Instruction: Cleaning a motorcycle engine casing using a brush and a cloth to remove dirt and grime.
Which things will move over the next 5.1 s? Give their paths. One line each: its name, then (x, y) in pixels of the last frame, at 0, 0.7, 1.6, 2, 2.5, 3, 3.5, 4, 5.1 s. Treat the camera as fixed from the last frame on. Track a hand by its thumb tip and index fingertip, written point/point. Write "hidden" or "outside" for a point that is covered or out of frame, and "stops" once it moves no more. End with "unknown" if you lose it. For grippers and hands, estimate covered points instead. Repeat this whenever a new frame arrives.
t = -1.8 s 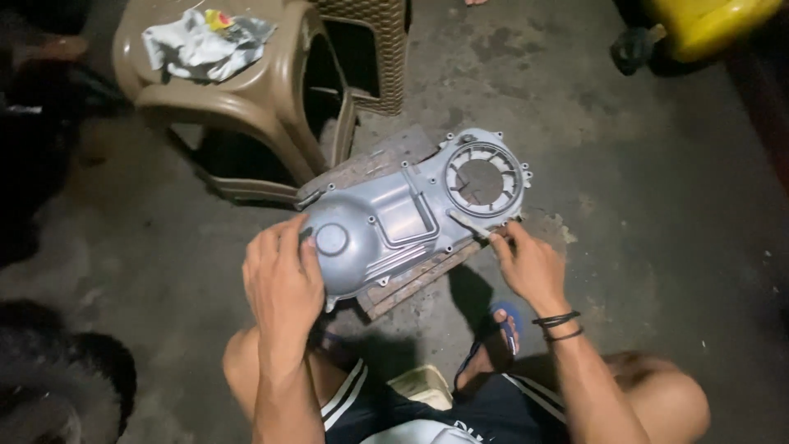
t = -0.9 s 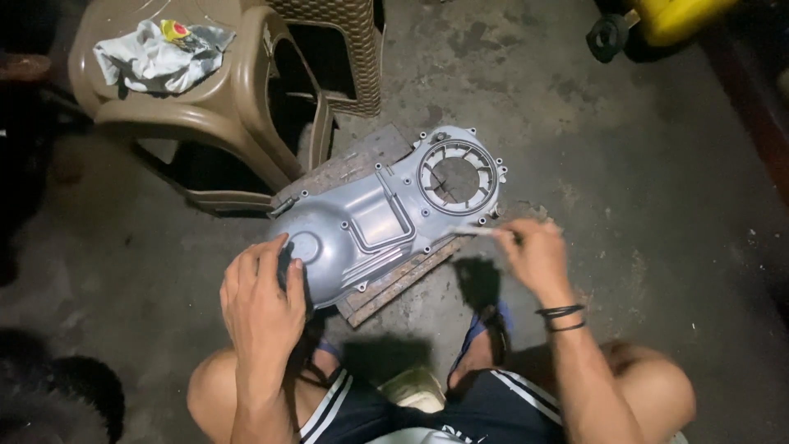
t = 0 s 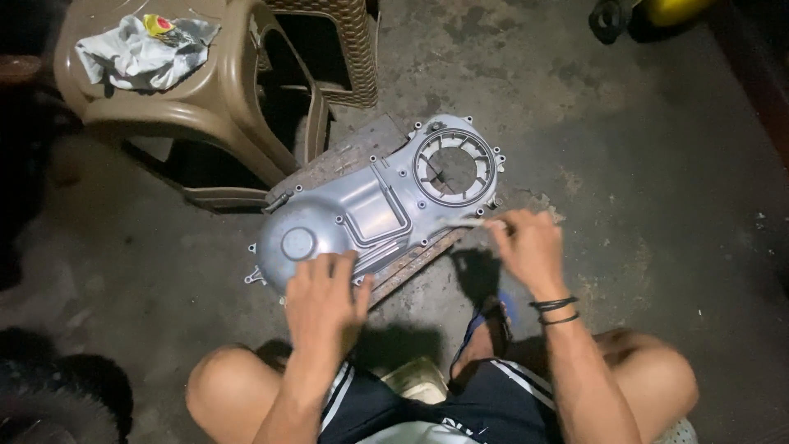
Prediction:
silver motorcycle engine casing: (378, 211) (386, 215) (382, 209) (383, 205) (367, 215) (366, 216) (364, 218) (364, 220) (371, 215)
white toothbrush: (473, 223) (456, 226) (467, 212) (469, 212) (447, 220) (442, 218) (441, 211) (434, 215) (432, 235)
left hand: (369, 277)/(351, 251) (381, 298)/(373, 291) (276, 278)/(278, 263) (256, 263)/(261, 251) (237, 280)/(247, 262) (239, 282)/(251, 268) (236, 283)/(251, 269) (238, 287)/(248, 275) (244, 286)/(255, 274)
right hand: (492, 225)/(499, 224) (471, 230)/(484, 228) (485, 211)/(498, 210) (492, 214)/(503, 214) (464, 220)/(484, 219) (459, 214)/(478, 214) (462, 208)/(473, 204) (452, 209)/(460, 202) (454, 219)/(461, 219)

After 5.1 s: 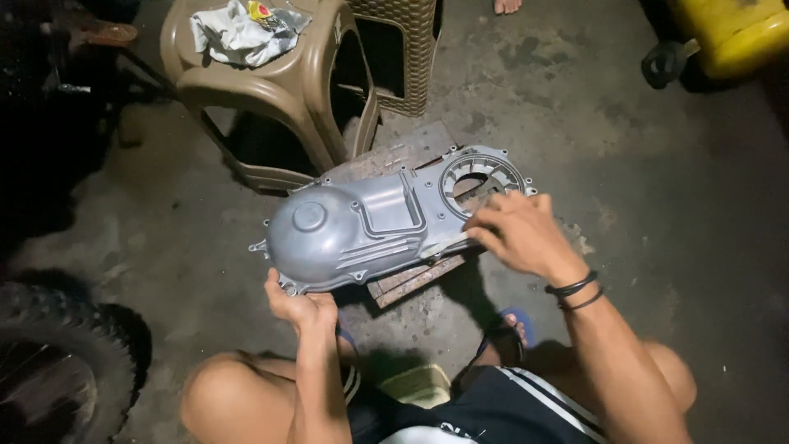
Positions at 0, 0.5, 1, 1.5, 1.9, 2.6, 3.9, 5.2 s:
white toothbrush: (452, 242) (485, 221) (456, 238) (473, 225) (481, 229) (477, 235) (469, 236) (505, 231)
right hand: (475, 229)/(482, 231) (508, 216)/(516, 216) (477, 230)/(489, 230) (490, 221)/(501, 219) (503, 221)/(510, 220) (497, 234)/(503, 232) (483, 241)/(490, 238) (528, 243)/(538, 247)

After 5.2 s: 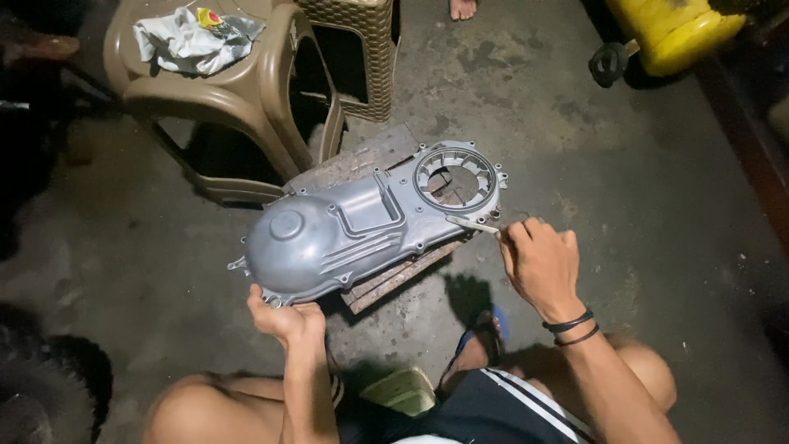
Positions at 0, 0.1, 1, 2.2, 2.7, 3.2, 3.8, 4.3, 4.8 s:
silver motorcycle engine casing: (372, 222) (373, 222) (372, 219) (374, 223) (380, 222) (387, 224) (390, 221) (388, 224) (382, 222)
white toothbrush: (480, 227) (469, 223) (460, 215) (445, 217) (425, 204) (431, 208) (437, 220) (424, 214) (420, 219)
left hand: (245, 275)/(258, 268) (249, 274)/(260, 268) (246, 274)/(258, 264) (254, 279)/(265, 270) (263, 276)/(274, 269) (275, 282)/(284, 273) (279, 286)/(284, 273) (274, 282)/(283, 276) (267, 281)/(277, 274)
right hand: (501, 237)/(511, 241) (485, 233)/(497, 235) (477, 219)/(489, 223) (466, 232)/(467, 229) (450, 220)/(445, 220) (456, 225)/(452, 220) (447, 251)/(454, 235) (438, 238)/(437, 227) (433, 243)/(435, 239)

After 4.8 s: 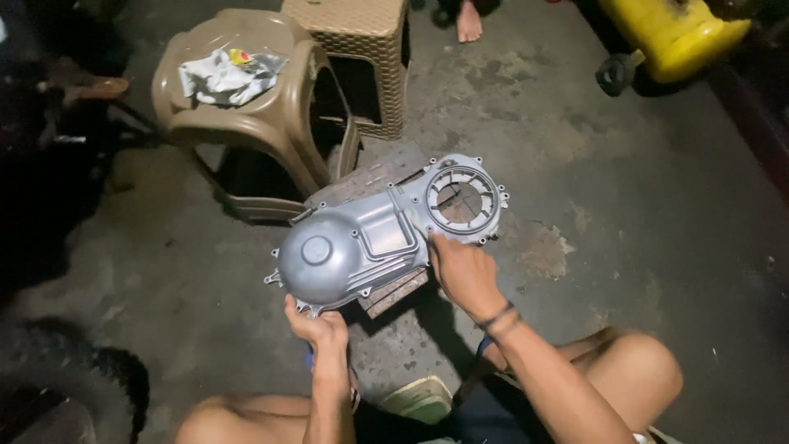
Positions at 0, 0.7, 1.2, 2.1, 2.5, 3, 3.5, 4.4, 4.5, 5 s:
white toothbrush: (423, 228) (404, 202) (405, 208) (416, 221) (416, 221) (412, 211) (403, 189) (401, 194) (413, 221) (421, 235)
right hand: (435, 250)/(438, 247) (417, 218)/(414, 213) (422, 227)/(418, 220) (430, 242)/(427, 232) (432, 246)/(426, 233) (425, 231)/(421, 221) (414, 207)/(412, 198) (414, 211)/(412, 206) (426, 241)/(427, 236) (432, 256)/(432, 249)

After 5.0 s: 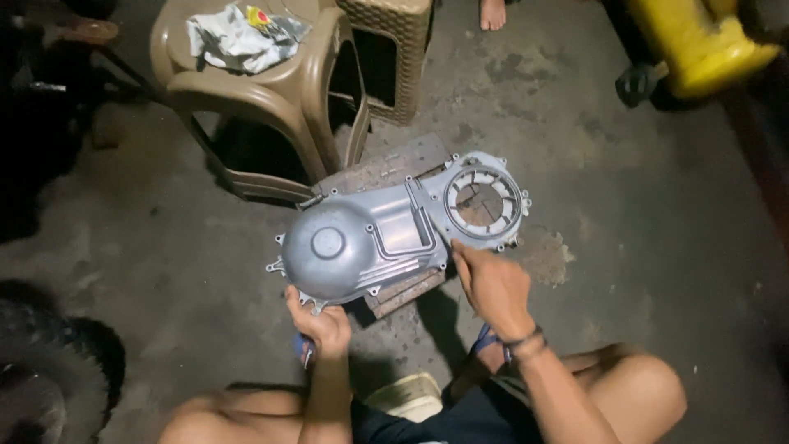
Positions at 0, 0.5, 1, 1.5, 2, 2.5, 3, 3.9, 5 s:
white toothbrush: (446, 234) (442, 226) (450, 208) (444, 197) (452, 213) (454, 188) (436, 188) (439, 197) (445, 202)
right hand: (459, 257)/(457, 249) (455, 247)/(451, 239) (461, 230)/(458, 222) (453, 220)/(449, 209) (464, 237)/(456, 229) (471, 206)/(466, 200) (453, 208)/(451, 203) (451, 219)/(453, 212) (459, 220)/(454, 213)

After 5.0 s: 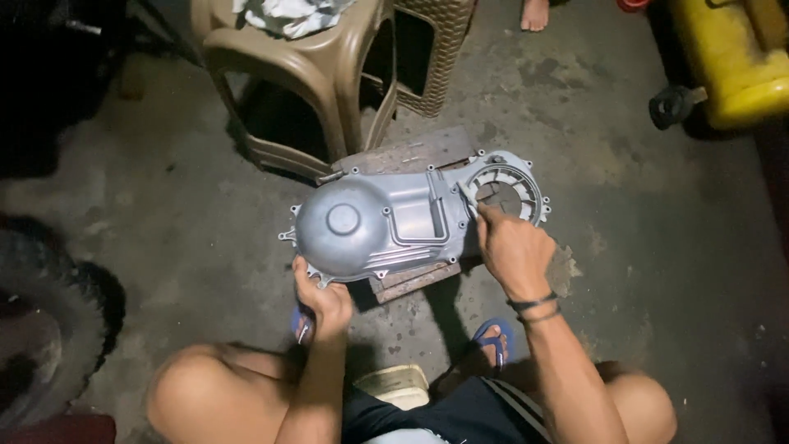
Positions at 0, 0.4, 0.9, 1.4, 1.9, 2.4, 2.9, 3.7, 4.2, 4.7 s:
white toothbrush: (472, 201) (475, 211) (470, 232) (465, 223) (468, 232) (486, 256) (469, 256) (496, 261) (473, 250) (511, 250)
right hand: (483, 221)/(479, 213) (483, 236)/(478, 224) (480, 253)/(472, 247) (474, 246)/(469, 238) (476, 259)/(471, 247) (498, 286)/(495, 282) (479, 281)/(476, 274) (519, 268)/(515, 265) (490, 252)/(493, 252) (531, 257)/(536, 263)

